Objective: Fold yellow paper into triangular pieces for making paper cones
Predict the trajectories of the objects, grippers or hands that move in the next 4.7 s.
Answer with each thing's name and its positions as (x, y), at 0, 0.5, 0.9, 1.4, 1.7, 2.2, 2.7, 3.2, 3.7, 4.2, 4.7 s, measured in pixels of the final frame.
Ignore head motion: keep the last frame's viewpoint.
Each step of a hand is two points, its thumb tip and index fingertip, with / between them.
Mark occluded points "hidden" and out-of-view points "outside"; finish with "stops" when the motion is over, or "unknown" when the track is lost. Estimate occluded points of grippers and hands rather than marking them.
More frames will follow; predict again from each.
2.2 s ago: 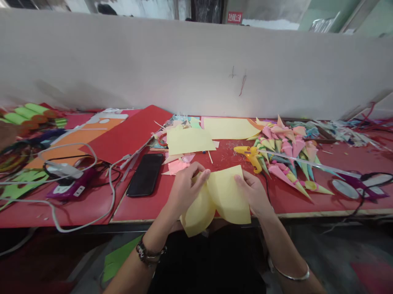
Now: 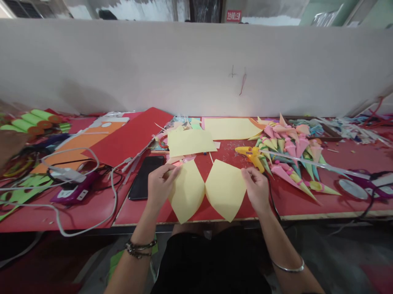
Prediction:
yellow paper half-sheet: (225, 189) (227, 189) (227, 184) (230, 181) (230, 182) (254, 172) (232, 188) (231, 190) (226, 190) stops
yellow paper half-sheet: (187, 190) (190, 185) (192, 177) (193, 181) (192, 189) (162, 180) (182, 183) stops
left hand: (179, 168)/(178, 174) (180, 183)/(173, 172) (182, 182)/(184, 195) (178, 182)/(180, 194) (185, 183)/(186, 192) (154, 178)/(159, 183) (176, 178)/(165, 162) (217, 204)/(221, 187) (217, 207)/(222, 190) (222, 206)/(219, 177) (221, 205)/(219, 179)
right hand: (242, 171)/(243, 179) (235, 179)/(232, 176) (228, 188)/(225, 191) (240, 182)/(237, 191) (242, 181)/(241, 194) (265, 176)/(257, 176) (239, 184)/(239, 181) (252, 197)/(238, 194) (232, 190)/(232, 196) (224, 183)/(227, 188) (223, 182)/(228, 187)

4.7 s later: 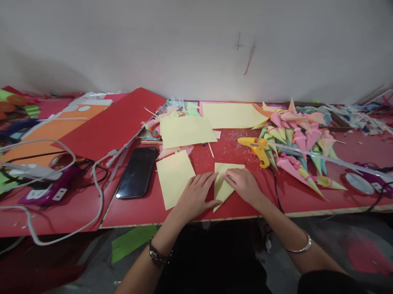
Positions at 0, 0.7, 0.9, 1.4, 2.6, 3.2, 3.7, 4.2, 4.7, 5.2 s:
yellow paper half-sheet: (225, 185) (225, 184) (224, 184) (224, 184) (226, 181) (226, 181) (231, 175) (230, 193) (224, 204) (223, 194)
left hand: (221, 202)/(219, 174) (223, 205)/(221, 176) (222, 205)/(224, 181) (219, 208)/(226, 191) (215, 213)/(223, 186) (215, 213)/(226, 190) (223, 214)/(231, 190) (229, 220)/(226, 192) (212, 219)/(226, 205) (213, 209)/(212, 209)
right hand: (223, 177)/(229, 182) (223, 175)/(228, 180) (223, 175)/(228, 180) (224, 175)/(228, 180) (244, 195)/(239, 185) (246, 189)/(240, 172) (241, 200)/(239, 184) (241, 215)/(237, 191) (237, 218)/(224, 201) (230, 207)/(229, 208)

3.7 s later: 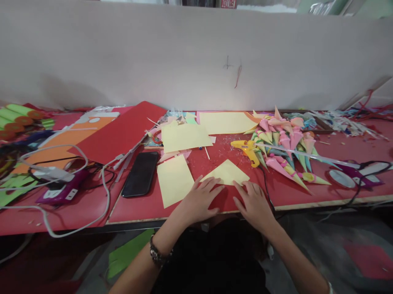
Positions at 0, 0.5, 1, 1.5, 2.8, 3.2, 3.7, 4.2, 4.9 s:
yellow paper half-sheet: (226, 175) (225, 191) (220, 200) (218, 191) stops
left hand: (219, 209)/(226, 187) (224, 216)/(222, 190) (209, 215)/(221, 201) (210, 206)/(209, 205) (208, 209)/(220, 204) (191, 206)/(208, 200) (190, 210)/(203, 201) (186, 207)/(201, 200) (188, 210)/(202, 202)
right hand: (236, 197)/(233, 183) (236, 211)/(231, 189) (232, 213)/(219, 198) (225, 203)/(224, 204) (224, 194)/(231, 200) (224, 193)/(230, 198) (225, 205)/(209, 200) (247, 211)/(229, 201) (225, 194)/(214, 185)

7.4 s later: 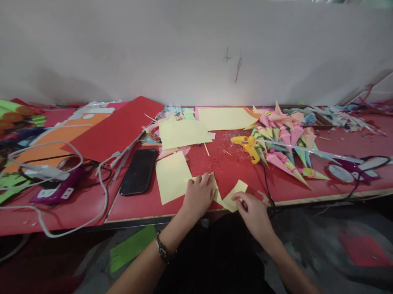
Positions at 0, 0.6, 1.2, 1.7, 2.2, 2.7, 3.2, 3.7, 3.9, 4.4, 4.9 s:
yellow paper half-sheet: (228, 199) (224, 180) (205, 184) (206, 182) (207, 196) (213, 200) (212, 189) stops
left hand: (214, 188)/(214, 173) (216, 183)/(216, 174) (158, 143)/(158, 150) unknown
right hand: (238, 200)/(232, 202) (231, 182)/(224, 182) (210, 193)/(209, 174) (216, 190)/(212, 175) (216, 189)/(214, 190) (230, 204)/(217, 201) (226, 196)/(221, 199) (219, 185)/(227, 192) (219, 184)/(226, 191) stops

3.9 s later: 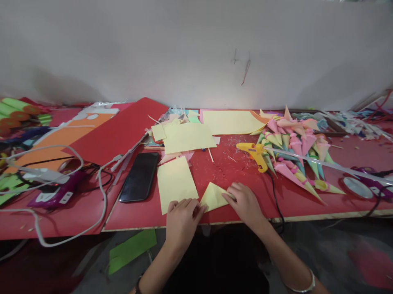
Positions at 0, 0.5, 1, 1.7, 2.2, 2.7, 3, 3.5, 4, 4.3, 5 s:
yellow paper half-sheet: (214, 198) (213, 198) (214, 198) (216, 196) (215, 197) (214, 197) (215, 197) (218, 192) (216, 203) (215, 199) (210, 188)
left hand: (202, 204)/(198, 213) (199, 204)/(199, 205) (197, 210)/(207, 200) (196, 211)/(208, 196) (193, 212)/(205, 195) (194, 212)/(202, 189) (195, 211)/(205, 188) (209, 199)/(218, 181) (196, 206)/(205, 209) (198, 205)/(203, 206) (202, 190)/(192, 180)
right hand: (223, 193)/(230, 200) (224, 191)/(230, 198) (224, 191)/(229, 197) (210, 222)/(200, 215) (236, 212)/(228, 204) (248, 206)/(240, 198) (243, 199)/(238, 187) (227, 201)/(219, 192) (234, 200)/(217, 194) (228, 199)/(228, 203) (222, 195)/(223, 182)

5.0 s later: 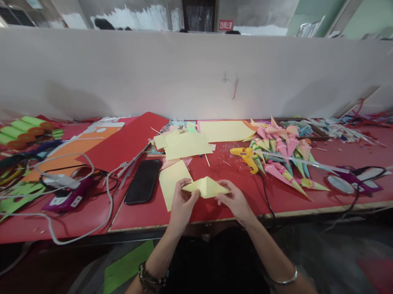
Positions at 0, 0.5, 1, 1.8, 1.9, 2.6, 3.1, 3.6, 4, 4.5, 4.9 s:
yellow paper half-sheet: (206, 188) (204, 183) (208, 185) (211, 192) (212, 192) (213, 193) (209, 196) (204, 195) (203, 194) (207, 200) (211, 193)
left hand: (199, 189)/(191, 182) (206, 191)/(205, 201) (207, 193)/(208, 200) (207, 196)/(204, 204) (208, 197)/(204, 204) (214, 206)/(211, 200) (210, 198)/(209, 196) (211, 196)/(209, 191) (208, 194)/(207, 191) (215, 202)/(214, 201) (212, 200)/(207, 214)
right hand: (218, 193)/(218, 183) (219, 188)/(221, 179) (211, 194)/(210, 195) (209, 202)/(204, 195) (209, 202)/(204, 196) (210, 201)/(207, 198) (208, 206)/(203, 200) (216, 191)/(218, 193) (217, 190)/(217, 187) (212, 196)/(212, 203) (215, 190)/(217, 197)

